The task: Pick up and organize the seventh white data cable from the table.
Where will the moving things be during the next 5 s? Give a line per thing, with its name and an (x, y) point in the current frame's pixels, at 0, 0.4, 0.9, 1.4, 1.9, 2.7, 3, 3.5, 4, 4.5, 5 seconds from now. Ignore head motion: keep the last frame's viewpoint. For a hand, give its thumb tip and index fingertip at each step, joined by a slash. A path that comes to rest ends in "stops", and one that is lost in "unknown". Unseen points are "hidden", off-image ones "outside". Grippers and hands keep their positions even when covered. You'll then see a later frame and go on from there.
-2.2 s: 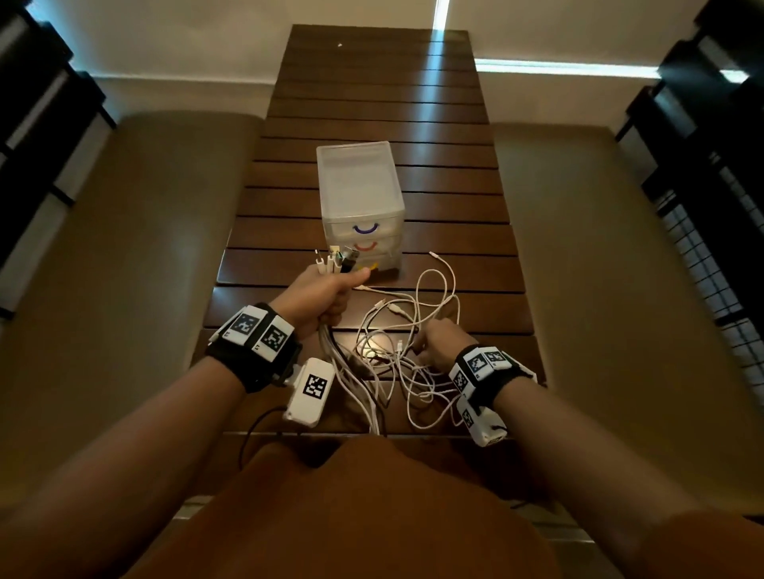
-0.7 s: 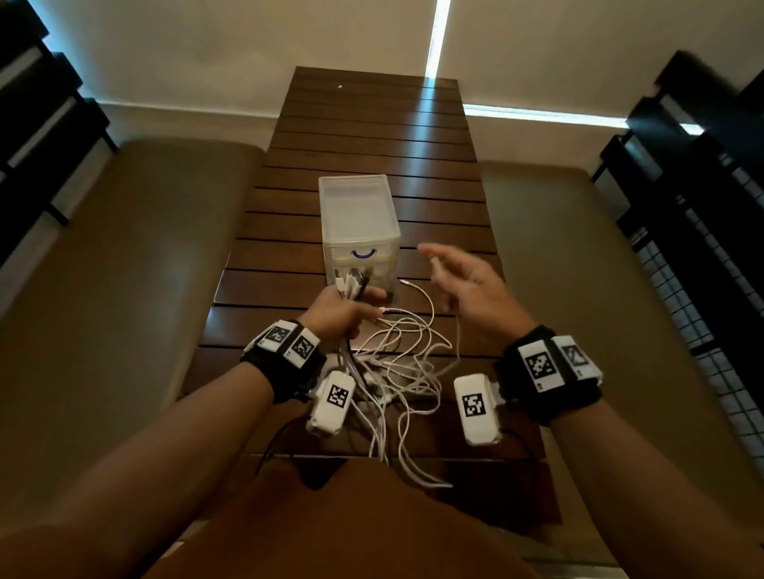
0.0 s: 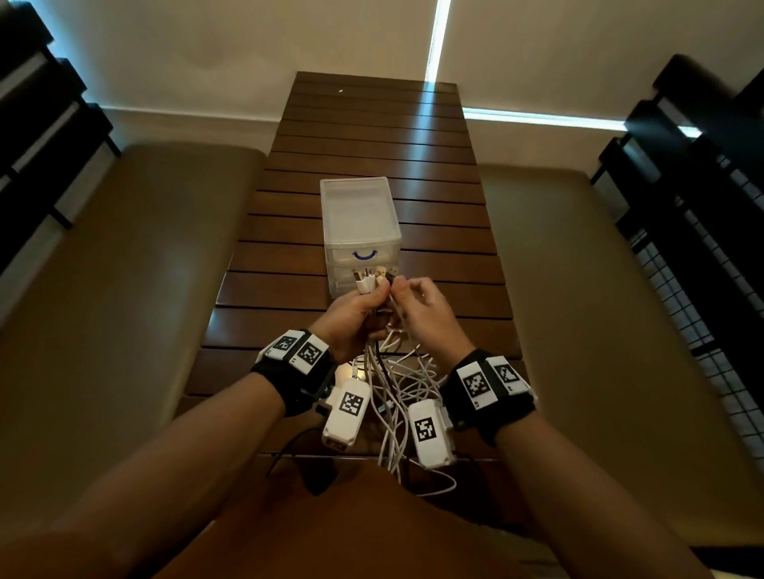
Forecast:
bundle of data cables: (372, 346) (377, 347) (352, 327) (342, 338) (347, 331) (358, 347) (353, 350) (352, 355) (342, 353) (364, 354) (358, 348)
white data cable: (403, 334) (402, 360) (396, 348) (396, 345) (385, 360) (391, 353) (403, 336) (399, 343) (414, 336) (419, 298) (397, 316)
left hand: (389, 282)/(399, 295) (399, 288)/(406, 303) (379, 271)/(387, 266) (355, 264)/(368, 263) (345, 265)/(357, 277) (373, 276)/(365, 288) (377, 291)/(390, 282) (380, 289)/(379, 304) (344, 267)/(363, 285) (408, 301)/(406, 303) (375, 272)/(392, 276)
right hand: (396, 278)/(393, 289) (389, 269)/(378, 250) (383, 369)/(395, 373) (397, 347)/(402, 360) (367, 354)/(363, 342) (374, 351)/(374, 362) (402, 303)/(391, 291) (381, 274)/(370, 250) (423, 337)/(423, 344) (414, 262)/(405, 256) (402, 306)/(396, 308)

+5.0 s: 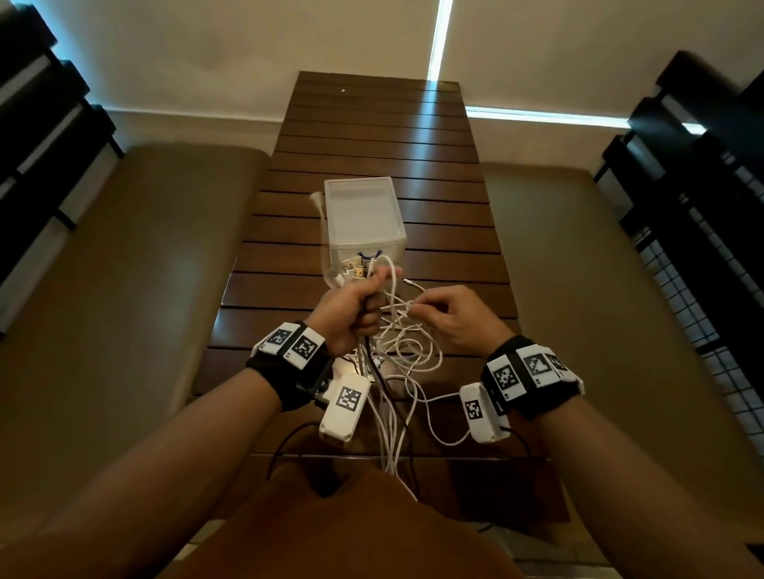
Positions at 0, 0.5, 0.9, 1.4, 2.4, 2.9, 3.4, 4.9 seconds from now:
bundle of data cables: (365, 349) (325, 342) (342, 344) (352, 356) (358, 367) (372, 369) (388, 378) (574, 452)
white data cable: (403, 316) (377, 323) (436, 285) (469, 249) (479, 319) (490, 327) (535, 322) (563, 543)
left hand: (382, 272)/(399, 276) (322, 258)/(339, 262) (371, 281)/(379, 262) (395, 302)/(394, 308) (403, 316)/(399, 322) (425, 319)/(416, 326) (457, 339)/(441, 345) (690, 433)/(682, 454)
right hand: (409, 307)/(402, 308) (452, 302)/(458, 307) (386, 273)/(374, 287) (479, 175)/(465, 177) (478, 280)/(484, 230) (518, 288)/(507, 302) (527, 337)/(532, 328) (567, 555)/(562, 552)

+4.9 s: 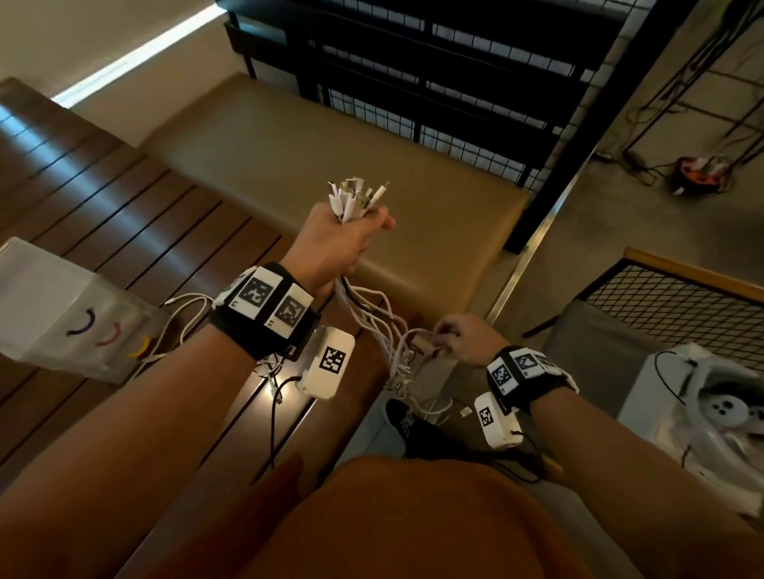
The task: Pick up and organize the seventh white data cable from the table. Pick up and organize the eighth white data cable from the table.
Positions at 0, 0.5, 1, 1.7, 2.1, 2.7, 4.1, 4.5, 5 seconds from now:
bundle of data cables: (349, 290) (342, 279) (363, 280) (387, 273) (352, 300) (243, 329) (179, 466) (175, 438) (163, 418)
white data cable: (412, 340) (460, 329) (437, 320) hidden hidden hidden hidden hidden hidden
white data cable: hidden hidden hidden (206, 326) (206, 326) hidden (208, 354) (195, 361) (199, 361)
left hand: (379, 208)/(390, 224) (379, 193)/(388, 214) (405, 195)/(412, 216) (395, 171)/(392, 220) (374, 234)/(388, 241) (247, 267)/(248, 272) (175, 405)/(165, 394) (142, 375)/(137, 367) (107, 361)/(111, 353)
right hand: (435, 339)/(430, 341) (513, 355)/(504, 359) (503, 361)/(484, 347) (359, 303)/(382, 313) (383, 249)/(365, 241) (130, 218)/(158, 259) (191, 384)/(191, 387) (174, 381)/(165, 381) (189, 353)/(201, 363)

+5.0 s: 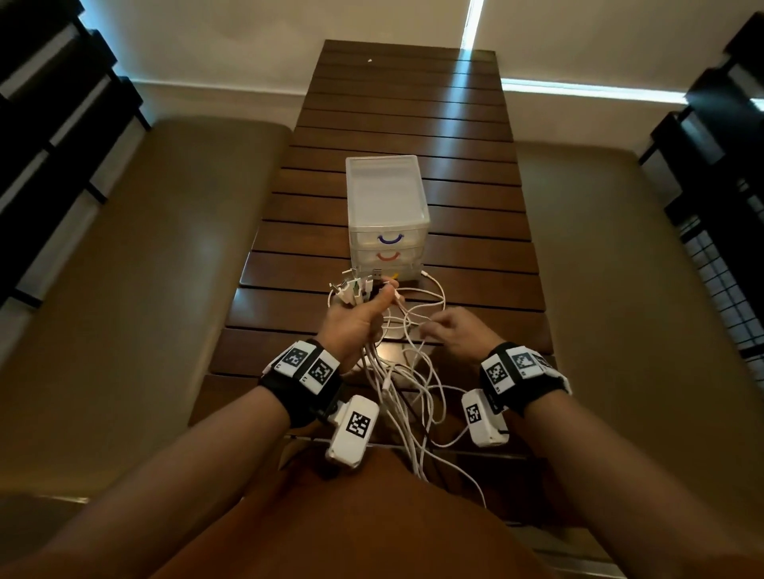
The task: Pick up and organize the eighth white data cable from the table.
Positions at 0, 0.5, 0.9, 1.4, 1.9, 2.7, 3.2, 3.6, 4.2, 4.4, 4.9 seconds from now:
bundle of data cables: (372, 356) (373, 347) (383, 347) (391, 368) (410, 364) (397, 361) (383, 358) (387, 358) (394, 364) (389, 360) (410, 360)
white data cable: (418, 340) (423, 338) (452, 338) (465, 315) (478, 305) (464, 328) (496, 272) (441, 306) (460, 344) (514, 294) (473, 355)
left hand: (391, 289)/(398, 287) (378, 272)/(388, 288) (384, 271)/(414, 292) (398, 278)/(405, 305) (457, 309)/(458, 307) (427, 298)/(423, 301) (425, 291)/(420, 295) (436, 292)/(434, 296) (442, 301)/(438, 304) (438, 299)/(431, 304) (480, 306)/(466, 313)
right hand: (416, 325)/(414, 340) (413, 333)/(421, 349) (455, 324)/(472, 334) (460, 281)/(476, 285) (466, 272)/(474, 259) (445, 267)/(420, 303) (517, 228)/(508, 241) (434, 294)/(433, 298) (452, 310)/(452, 282) (532, 254)/(516, 267) (478, 306)/(472, 316)

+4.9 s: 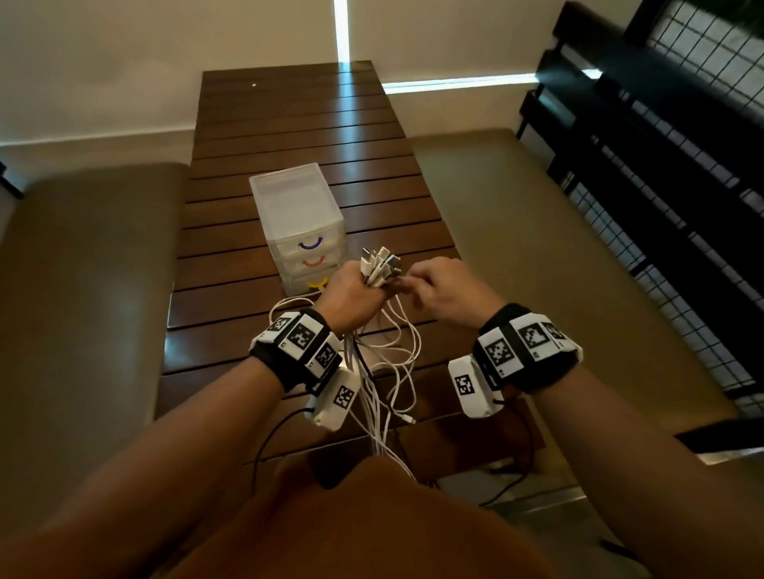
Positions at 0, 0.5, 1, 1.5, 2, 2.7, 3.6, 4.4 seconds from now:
bundle of data cables: (355, 346) (428, 341) (563, 399) (561, 407) (552, 380) (569, 375) (585, 380) (599, 405)
white data cable: (408, 325) (524, 411) hidden hidden hidden hidden hidden hidden
left hand: (403, 280)/(394, 290) (483, 292)/(489, 296) (644, 358)/(646, 387) (696, 369)/(705, 406) (665, 327)/(673, 356) (637, 309)/(642, 334) (649, 325)/(655, 352) (663, 368)/(635, 391)
right hand: (400, 279)/(399, 290) (585, 349)/(572, 365) (504, 422)/(510, 423) (533, 497)/(538, 504) (577, 542)/(572, 518) (542, 488)/(541, 471) (586, 511)/(574, 500) (643, 392)/(617, 380)

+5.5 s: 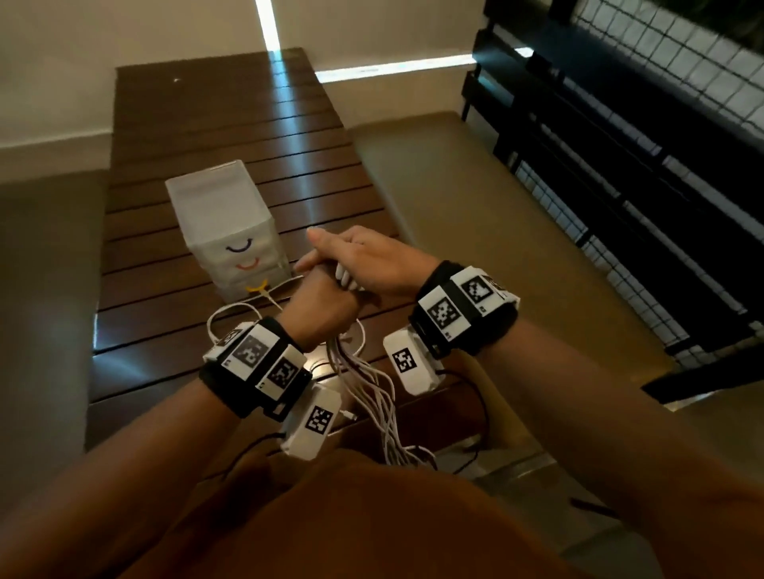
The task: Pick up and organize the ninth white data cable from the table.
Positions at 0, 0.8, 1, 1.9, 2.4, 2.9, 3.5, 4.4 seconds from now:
bundle of data cables: (343, 346) (251, 390) (245, 395) (253, 365) (228, 366) (258, 377) (257, 377) (262, 371)
white data cable: (245, 310) (308, 306) (303, 320) (278, 309) (313, 319) (355, 261) (331, 298) (314, 349)
left hand: (369, 277)/(371, 270) (243, 310)/(260, 336) (218, 319)/(240, 340) (239, 283)/(235, 319) (240, 285)/(260, 272) (284, 316)/(293, 321) (296, 312)/(292, 324) (297, 307)/(292, 319)
right hand: (307, 227)/(296, 271) (315, 374)/(298, 368) (318, 361)/(325, 362) (281, 352)/(282, 363) (356, 296)/(349, 307) (381, 225)/(362, 209) (315, 236)/(308, 248) (305, 293)/(296, 280)

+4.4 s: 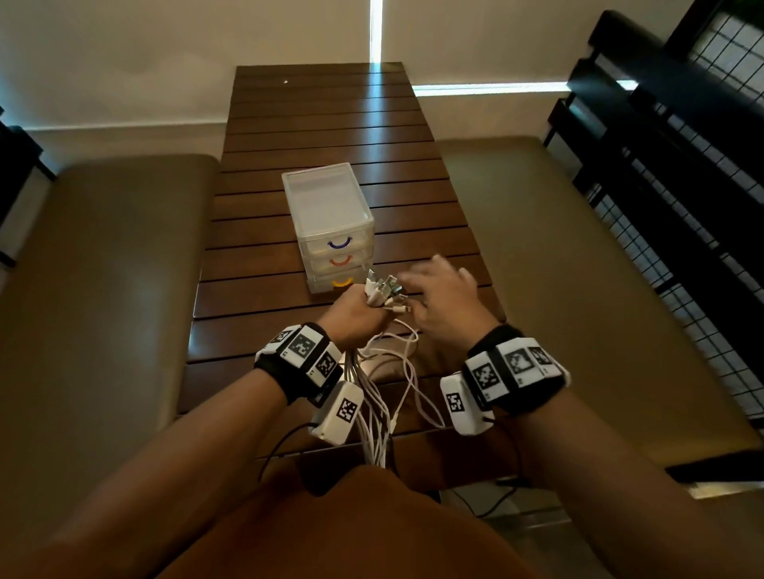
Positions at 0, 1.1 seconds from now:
bundle of data cables: (356, 364) (429, 372)
white data cable: (408, 352) (521, 418)
left hand: (397, 309)/(391, 320) (506, 345)/(506, 350)
right hand: (407, 297)/(398, 283) (534, 371)/(529, 392)

